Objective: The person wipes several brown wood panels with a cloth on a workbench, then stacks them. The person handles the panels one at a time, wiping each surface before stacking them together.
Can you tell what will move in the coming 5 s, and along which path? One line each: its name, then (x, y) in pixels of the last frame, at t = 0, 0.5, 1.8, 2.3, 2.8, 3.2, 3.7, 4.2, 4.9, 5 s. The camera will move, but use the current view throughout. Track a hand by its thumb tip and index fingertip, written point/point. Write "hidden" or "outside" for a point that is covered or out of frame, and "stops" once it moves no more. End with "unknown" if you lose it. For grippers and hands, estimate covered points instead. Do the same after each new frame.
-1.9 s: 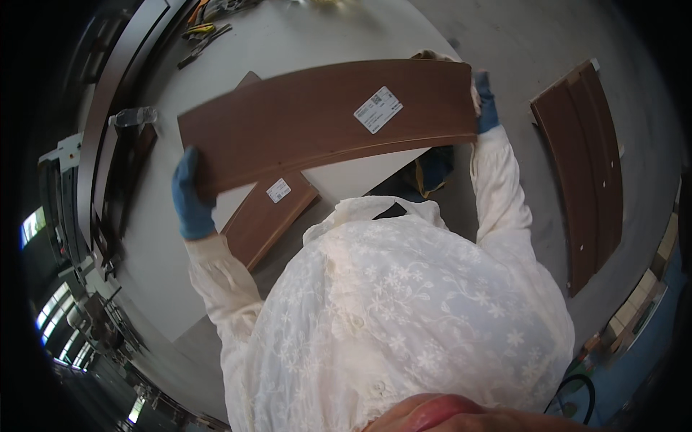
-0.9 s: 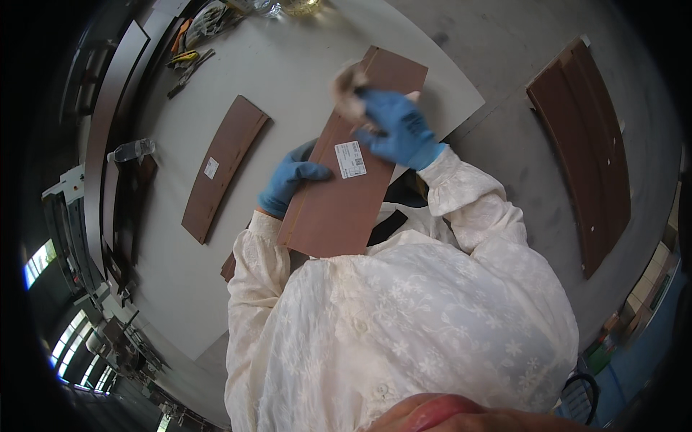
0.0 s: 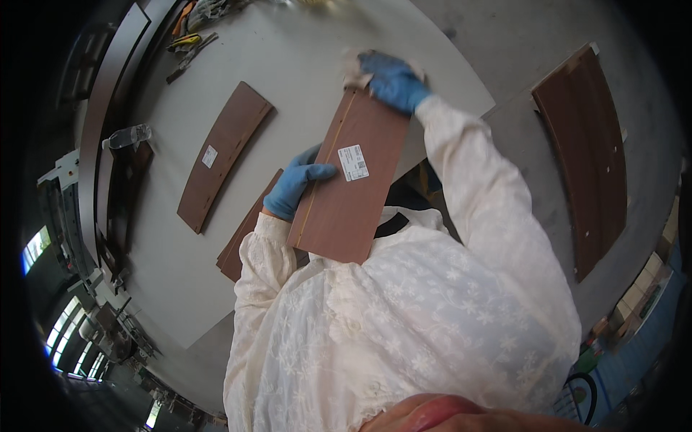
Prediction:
wide brown wood panel: (355, 153) (355, 151) (328, 171) (336, 159) (342, 156) (355, 144) (335, 156) (327, 174) stops
beige cloth: (362, 69) (371, 86) (427, 81) (327, 126) (399, 41) (326, 141) (451, 50) (450, 80) (447, 83) (442, 80)
left hand: (333, 168)/(341, 146) (332, 169)/(341, 148) (231, 237)/(275, 181) (252, 206)/(272, 176) (271, 201)/(287, 178) (273, 204)/(288, 184) (253, 222)/(263, 206) (224, 254)/(231, 236) stops
right hand: (367, 86)/(355, 70) (392, 94)/(387, 75) (412, 66)/(415, 77) (332, 146)/(326, 126) (409, 43)/(408, 34) (335, 162)/(329, 135) (456, 55)/(453, 51) (461, 107)/(458, 85) (463, 113)/(458, 90) (459, 103)/(452, 85)

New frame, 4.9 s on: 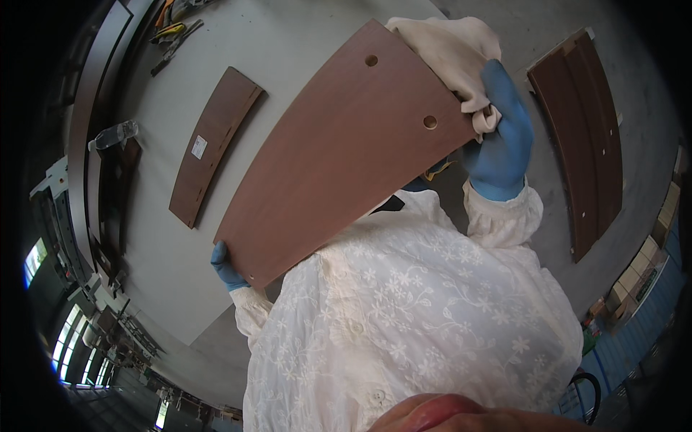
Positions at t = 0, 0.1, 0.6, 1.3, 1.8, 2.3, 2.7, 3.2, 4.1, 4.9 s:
wide brown wood panel: (322, 158) (322, 155) (322, 152) (320, 150) (313, 168) (310, 169) (313, 173) (314, 174) (323, 168) (326, 141)
beige cloth: (454, 59) (449, 56) (438, 50) (420, 50) (363, 56) (341, 83) (351, 78) (326, 112) (402, 71) (404, 154)
left hand: (219, 246)/(227, 230) (220, 243)/(228, 229) (222, 239)/(229, 226) (227, 235)/(233, 224) (241, 223)/(242, 208) (244, 223)/(245, 209) (251, 227)/(250, 214) (253, 230)/(252, 217) (255, 235)/(257, 222) (254, 233)/(262, 214)
right hand: (472, 90)/(466, 67) (469, 80)/(459, 62) (465, 54)/(445, 65) (439, 50)/(431, 58) (363, 89)/(361, 67) (331, 105)/(331, 75) (331, 106)/(335, 73) (342, 121)/(333, 94) (398, 95)/(397, 78) (395, 120)/(392, 122)

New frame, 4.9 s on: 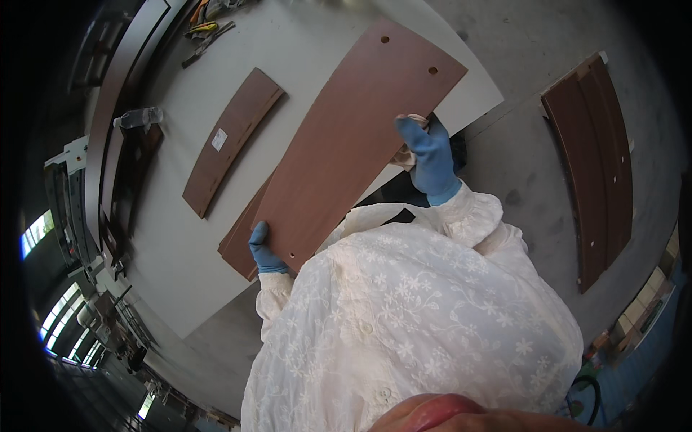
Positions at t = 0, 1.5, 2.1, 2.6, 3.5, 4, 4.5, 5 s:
wide brown wood panel: (337, 140) (330, 140) (326, 159) (325, 162) (324, 169) (325, 171) (326, 169) (321, 174)
beige cloth: (407, 151) (360, 82) (379, 54) (401, 56) (405, 65) (376, 93) (382, 105) (368, 85)
left hand: (261, 225)/(271, 209) (270, 201)/(276, 190) (270, 225)/(271, 214) (271, 232)/(273, 223) (268, 234)/(273, 224) (270, 231)/(271, 224) (276, 231)/(281, 224) (277, 229)/(275, 223)
right hand: (398, 118)/(397, 122) (335, 130)/(330, 109) (403, 64)/(409, 43) (439, 56)/(450, 56) (411, 70)/(409, 51) (372, 108)/(371, 93) (391, 117)/(385, 108) (375, 91)/(373, 79)

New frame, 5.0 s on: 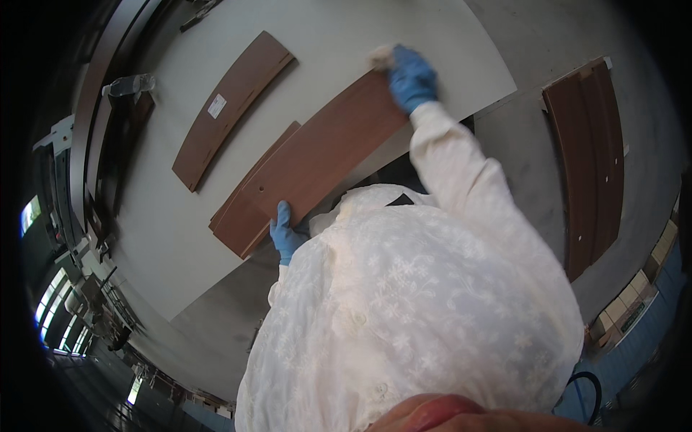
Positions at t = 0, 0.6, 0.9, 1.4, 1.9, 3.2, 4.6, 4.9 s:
wide brown wood panel: (327, 146) (287, 175) (259, 186) (268, 195) (277, 197) stops
narrow brown wood panel: (227, 105) (227, 105) (227, 105) (227, 105) (227, 105) (328, 78) (321, 106) (319, 100)
beige cloth: (384, 58) (357, 85) (315, 87) (327, 145) (355, 88) (244, 150) (403, 37) (455, 47)
left hand: (278, 203)/(275, 196) (242, 237)/(245, 230) (225, 253)/(219, 244) (230, 245)/(220, 234) (193, 202)/(183, 204) (245, 158)/(249, 142) (254, 185)/(257, 175) (250, 198)/(250, 177)
right hand: (391, 65)/(389, 53) (351, 95)/(355, 87) (326, 113)/(319, 92) (344, 131)/(324, 126) (362, 89)/(361, 74) (271, 129)/(257, 111) (408, 40)/(411, 26) (461, 45)/(451, 44)

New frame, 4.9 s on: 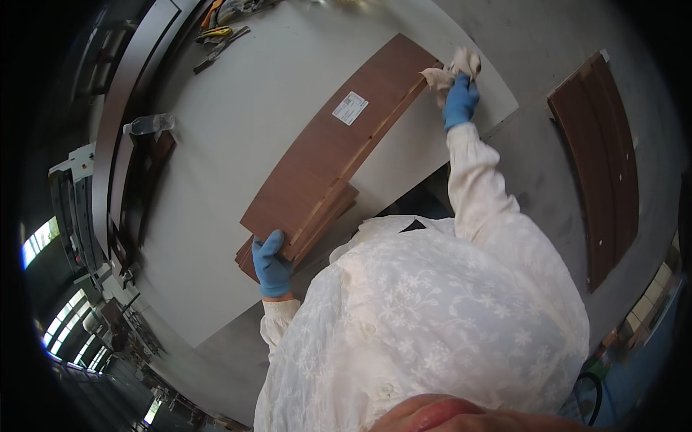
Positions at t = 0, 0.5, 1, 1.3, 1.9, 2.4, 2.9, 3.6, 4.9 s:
narrow brown wood panel: (332, 138) (371, 50) (315, 150) (325, 166) (326, 173) (329, 167) (330, 168) (325, 170) (362, 172)
beige cloth: (454, 72) (497, 9) (353, 161) (336, 137) (403, 64) (415, 64) (394, 54) (377, 71) (425, 61)
left hand: (274, 234)/(272, 215) (315, 191)/(305, 169) (184, 245)/(219, 187) (238, 248)/(244, 226) (264, 251)/(261, 230) (263, 252)/(259, 231) (267, 250)/(264, 227) (262, 242)/(260, 218) (329, 256)/(343, 244)
right hand: (459, 70)/(451, 70) outside (334, 165)/(310, 185) (314, 185)/(312, 162) (395, 81)/(393, 80) (422, 61)/(422, 53) (400, 62)/(401, 51) (387, 80)/(393, 66) (431, 61)/(433, 47)

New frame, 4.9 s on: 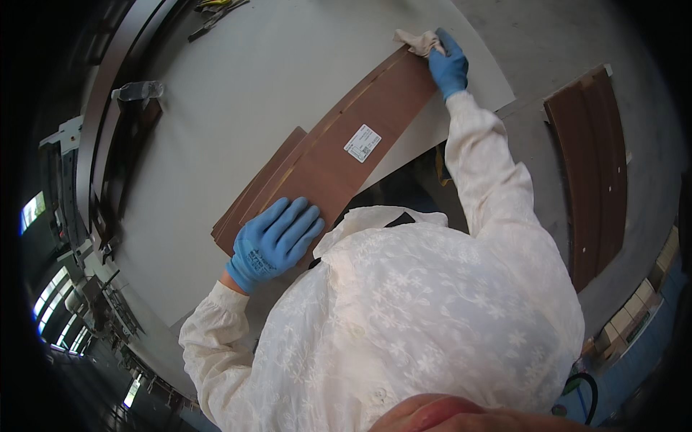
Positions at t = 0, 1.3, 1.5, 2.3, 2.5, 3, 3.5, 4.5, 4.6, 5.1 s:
narrow brown wood panel: (346, 149) (347, 154) (346, 151) (347, 147) (347, 151) (344, 75) (316, 33) (304, 125) stops
beige cloth: (422, 43) (393, 75) (429, 44) (417, 113) (428, 104) (398, 92) (394, 7) (376, 37) (378, 35) (400, 46)
left hand: (303, 229)/(318, 217) (312, 237)/(320, 225) (310, 237)/(320, 224) (314, 246)/(321, 227) (308, 261)/(310, 249) (295, 202)/(270, 178) (100, 185)/(160, 69) (219, 214)/(221, 195) (219, 217)/(219, 197) (232, 214)/(231, 196)
right hand: (428, 44)/(432, 31) (416, 78)/(419, 60) (435, 59)/(439, 49) (418, 76)/(414, 81) (431, 58)/(425, 61) (430, 57)/(395, 52) (369, 31)/(357, 6) (393, 39)/(392, 31) (400, 36)/(399, 29) (408, 63)/(407, 49)

